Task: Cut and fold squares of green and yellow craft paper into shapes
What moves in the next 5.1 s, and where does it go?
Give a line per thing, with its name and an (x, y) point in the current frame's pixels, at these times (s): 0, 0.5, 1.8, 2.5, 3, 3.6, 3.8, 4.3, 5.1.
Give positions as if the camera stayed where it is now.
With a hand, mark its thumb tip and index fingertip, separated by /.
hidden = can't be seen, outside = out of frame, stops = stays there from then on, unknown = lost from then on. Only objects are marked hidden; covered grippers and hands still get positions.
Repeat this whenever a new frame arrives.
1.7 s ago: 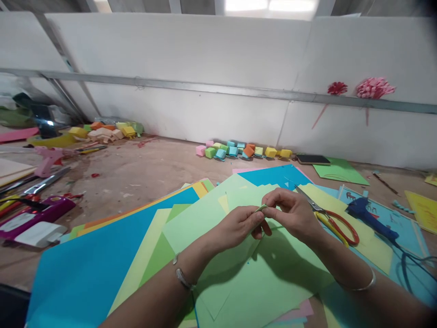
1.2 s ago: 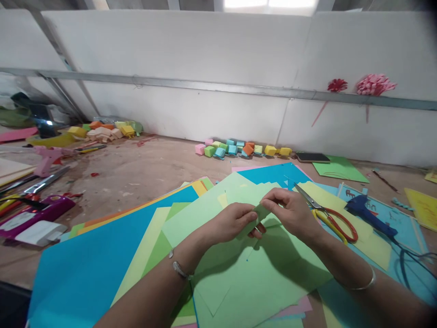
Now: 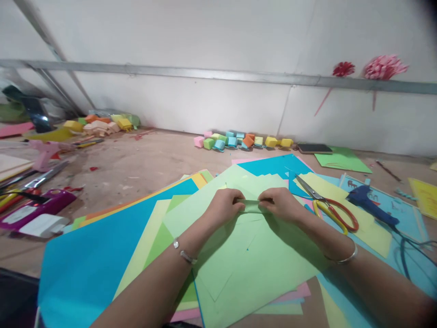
folded light green paper square: (251, 206) (247, 205) (258, 205) (257, 209) (257, 206) (266, 205) (262, 203) (253, 209) (257, 212)
left hand: (241, 206)/(246, 206) (239, 207)/(240, 201) (243, 205)/(241, 203) (251, 217)/(251, 214) (256, 210)/(253, 217) (259, 210)/(262, 203) (259, 209)/(260, 207) (249, 197)/(252, 192) (253, 218)/(251, 207)
right hand: (262, 202)/(258, 207) (258, 202)/(253, 199) (272, 205)/(271, 209) (270, 208)/(272, 212) (266, 205)/(266, 211) (271, 203)/(268, 191) (269, 204)/(267, 189) (268, 210)/(264, 192) (275, 203)/(272, 188)

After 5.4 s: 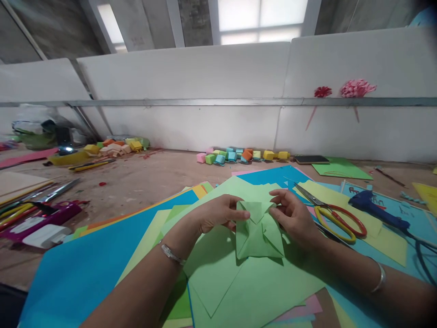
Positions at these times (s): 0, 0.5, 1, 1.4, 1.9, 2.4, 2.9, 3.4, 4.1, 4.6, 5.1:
folded light green paper square: (258, 230) (253, 239) (253, 242) (251, 244) (253, 246) (253, 237) (250, 234) (247, 236) (247, 230) (251, 233) (252, 231)
left hand: (253, 219)/(251, 216) (245, 225)/(244, 213) (244, 226)/(246, 213) (240, 229)/(244, 234) (249, 245)/(242, 246) (240, 235)/(237, 245) (238, 231)/(234, 241) (237, 234)/(230, 234) (238, 236)/(234, 220) (236, 233)/(244, 229) (238, 229)/(238, 239)
right hand: (269, 208)/(269, 195) (264, 226)/(259, 225) (262, 233)/(260, 238) (270, 260)/(259, 249) (266, 251)/(265, 256) (263, 231)/(265, 240) (259, 226)/(264, 231) (258, 225)/(266, 228) (257, 223)/(256, 207) (262, 220)/(265, 232) (259, 234)/(263, 234)

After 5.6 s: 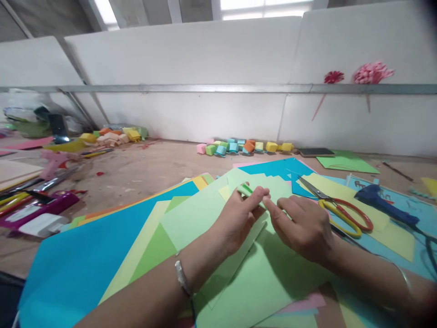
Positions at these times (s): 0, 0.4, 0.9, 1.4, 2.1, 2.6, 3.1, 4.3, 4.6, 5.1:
folded light green paper square: (254, 196) (245, 199) (261, 212) (266, 209) (276, 201) (275, 202) (276, 208) (276, 205) (272, 226) (273, 227)
left hand: (264, 184)/(259, 184) (250, 211)/(252, 174) (253, 227)/(274, 183) (262, 221)/(278, 187) (274, 198)/(274, 208) (268, 201)/(264, 212) (271, 204)/(269, 213) (273, 204)/(268, 212) (280, 207)/(264, 212) (270, 201)/(260, 210)
right hand: (272, 209)/(264, 201) (263, 223)/(258, 209) (273, 212)/(267, 216) (277, 206)/(276, 214) (289, 194)/(291, 201) (284, 193)/(283, 195) (284, 197)/(284, 205) (269, 209)/(284, 222) (277, 203)/(287, 220) (267, 209)/(289, 222)

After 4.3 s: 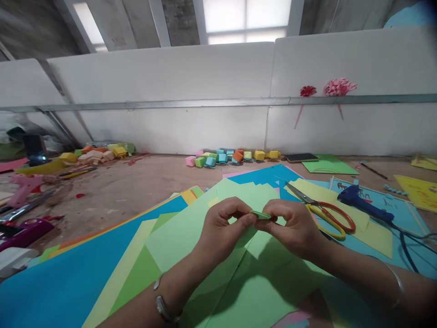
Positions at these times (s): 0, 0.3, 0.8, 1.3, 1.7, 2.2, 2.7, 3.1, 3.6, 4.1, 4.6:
folded light green paper square: (261, 216) (257, 238) (259, 238) (248, 229) (235, 200) (251, 209) (250, 229) (248, 231) (252, 229) (253, 229) (249, 228)
left hand: (257, 215)/(253, 223) (263, 218)/(249, 224) (255, 212)/(246, 221) (244, 203)/(234, 214) (225, 188)/(215, 196) (241, 203)/(242, 204) (237, 227)/(242, 231) (231, 232)/(240, 235) (243, 246)/(237, 238) (243, 246)/(237, 238) (247, 234)/(236, 232)
right hand: (254, 221)/(269, 232) (261, 213)/(272, 230) (252, 221)/(275, 231) (251, 222)/(269, 236) (252, 221)/(251, 202) (259, 209)/(258, 210) (262, 218)/(257, 226) (263, 219)/(262, 228) (272, 234)/(273, 243) (276, 251)/(277, 259) (265, 224)/(253, 219)

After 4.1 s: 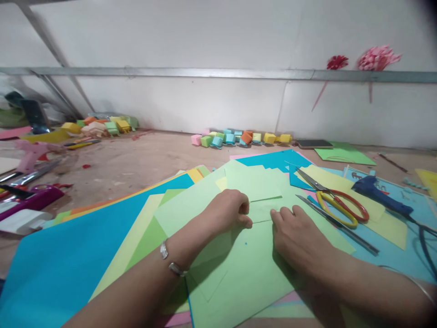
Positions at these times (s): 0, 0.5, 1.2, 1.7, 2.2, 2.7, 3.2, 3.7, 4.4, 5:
folded light green paper square: (260, 211) (257, 209) (261, 210) (254, 203) (254, 203) (257, 208) (255, 212) (260, 220) (267, 221) (269, 223)
left hand: (250, 227)/(243, 218) (255, 215)/(244, 213) (268, 227)/(264, 196) (254, 204)/(258, 201) (256, 205)/(256, 203) (252, 205)/(254, 205) (248, 212)/(252, 209) (247, 216)/(249, 219) (254, 213)/(259, 223) (255, 208)/(257, 216)
right hand: (282, 233)/(282, 241) (273, 208)/(261, 202) (282, 199)/(279, 211) (274, 201)/(268, 206) (272, 210)/(258, 208) (264, 205)/(269, 203) (284, 194)/(286, 200) (271, 201)/(264, 188) (272, 200)/(271, 205) (271, 201)/(271, 205)

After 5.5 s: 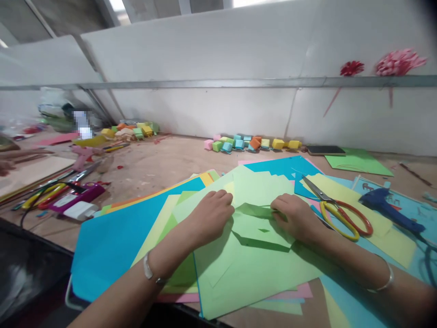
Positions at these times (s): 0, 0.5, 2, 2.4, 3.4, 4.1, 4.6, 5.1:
folded light green paper square: (262, 225) (262, 230) (260, 231) (261, 231) (266, 214) (256, 227) (259, 224) (264, 224)
left hand: (224, 213)/(226, 220) (248, 215)/(247, 219) (231, 223)/(230, 220) (217, 216)/(213, 221) (254, 207)/(253, 211) (247, 214)/(246, 220) (242, 215)/(247, 222) (245, 224)/(246, 229)
right hand: (277, 210)/(275, 216) (271, 214)/(271, 220) (291, 238)/(283, 227) (292, 236)/(289, 230) (281, 281)/(287, 303) (265, 212)/(266, 216) (268, 211)/(266, 218) (283, 220)/(286, 229)

